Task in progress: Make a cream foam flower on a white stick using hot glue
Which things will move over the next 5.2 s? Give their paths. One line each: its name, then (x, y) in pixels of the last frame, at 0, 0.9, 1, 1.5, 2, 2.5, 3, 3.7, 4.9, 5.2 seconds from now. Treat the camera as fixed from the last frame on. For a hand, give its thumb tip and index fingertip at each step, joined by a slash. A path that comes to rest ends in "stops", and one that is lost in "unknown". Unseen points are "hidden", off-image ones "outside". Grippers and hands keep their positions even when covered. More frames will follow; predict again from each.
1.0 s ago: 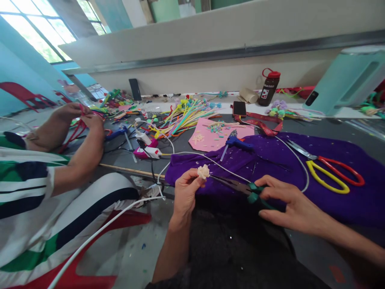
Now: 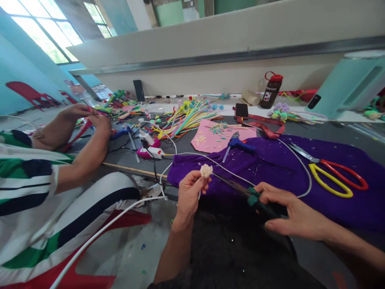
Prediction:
cream flower on white stem: (206, 172) (196, 173) (196, 175) (202, 176) (202, 175) (203, 174) (205, 175) (206, 177) (210, 178) (199, 171)
left hand: (206, 177)/(206, 176) (194, 179)/(200, 180) (195, 179)/(201, 180) (201, 180)/(206, 182) (202, 179)/(206, 180) (203, 178)/(207, 180) (204, 180)/(209, 183) (206, 182)/(208, 184) (206, 183)/(210, 182) (201, 178)/(204, 179)
right hand: (267, 225)/(266, 214) (259, 222)/(257, 214) (260, 220)/(258, 214) (265, 221)/(264, 215) (259, 221)/(259, 212) (259, 219)/(258, 212) (260, 217)/(259, 212) (261, 216)/(256, 211) (267, 211)/(266, 206) (268, 211)/(269, 207)

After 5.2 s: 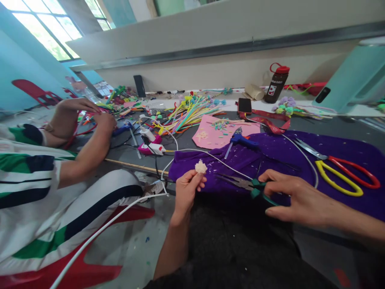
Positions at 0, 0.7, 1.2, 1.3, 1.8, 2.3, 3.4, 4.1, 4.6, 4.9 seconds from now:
cream flower on white stem: (200, 168) (204, 169) (206, 170) (206, 171) (208, 173) (205, 169) (212, 171) (210, 171) (211, 171) (206, 169)
green-handled needle-nose pliers: (253, 186) (248, 188) (249, 188) (250, 189) (252, 187) (249, 186) (250, 192) (251, 195) stops
left hand: (202, 174)/(205, 175) (207, 175)/(209, 178) (207, 176)/(210, 178) (207, 177)/(209, 180) (205, 179)/(209, 180) (207, 175)/(209, 174) (212, 178)/(213, 180) (210, 176)/(213, 178) (210, 176)/(213, 179) (208, 174)/(211, 175)
right hand: (271, 209)/(272, 205) (264, 213)/(265, 208) (263, 211)/(265, 209) (265, 210)/(266, 209) (269, 207)/(268, 206) (264, 211)/(267, 205) (266, 213)/(270, 212) (265, 214)/(268, 215) unknown

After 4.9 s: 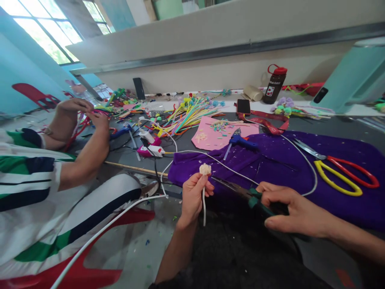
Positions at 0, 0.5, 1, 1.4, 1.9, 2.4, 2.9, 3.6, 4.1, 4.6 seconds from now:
cream flower on white stem: (205, 171) (207, 172) (210, 173) (211, 175) (212, 176) (205, 172) (209, 173) (211, 173) (213, 175) (214, 176)
left hand: (207, 176)/(211, 177) (208, 178)/(212, 181) (211, 179)/(215, 185) (211, 179)/(216, 186) (212, 181)/(216, 188) (208, 178)/(212, 178) (211, 179)/(215, 184) (212, 180)/(216, 187) stops
right hand: (266, 223)/(274, 218) (268, 220)/(274, 217) (268, 220)/(272, 216) (267, 217)/(271, 218) (269, 218)/(277, 219) (274, 222)/(282, 221) (269, 221)/(278, 221) (267, 220)/(275, 218) (267, 219)/(277, 221) (269, 213)/(283, 218)

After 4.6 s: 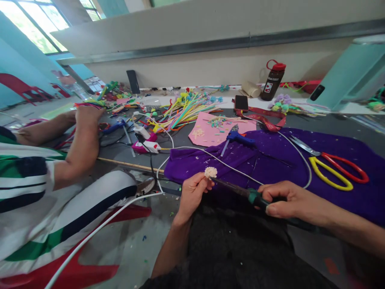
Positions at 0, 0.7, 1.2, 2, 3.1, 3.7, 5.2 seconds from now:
left hand: (207, 178)/(213, 185) (207, 176)/(211, 179) (209, 176)/(214, 182) (208, 179)/(211, 176) (207, 177)/(211, 180) (207, 178)/(211, 179) (204, 178)/(208, 174)
right hand: (265, 209)/(278, 213) (266, 217)/(278, 216) (262, 215)/(276, 216) (266, 215)/(280, 216) (263, 217)/(277, 217) (262, 217)/(278, 219) (260, 214)/(279, 216)

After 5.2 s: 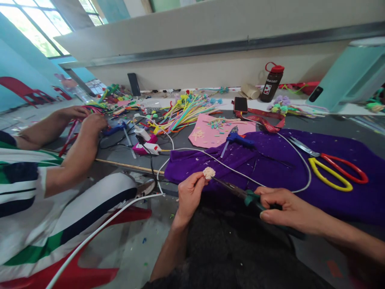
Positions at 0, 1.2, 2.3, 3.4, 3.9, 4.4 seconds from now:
left hand: (204, 179)/(208, 176) (208, 181)/(213, 185) stops
right hand: (259, 215)/(279, 217) (265, 219)/(283, 220) (265, 221)/(282, 222) (264, 220)/(281, 222) (263, 219)/(280, 221) (268, 218)/(286, 220)

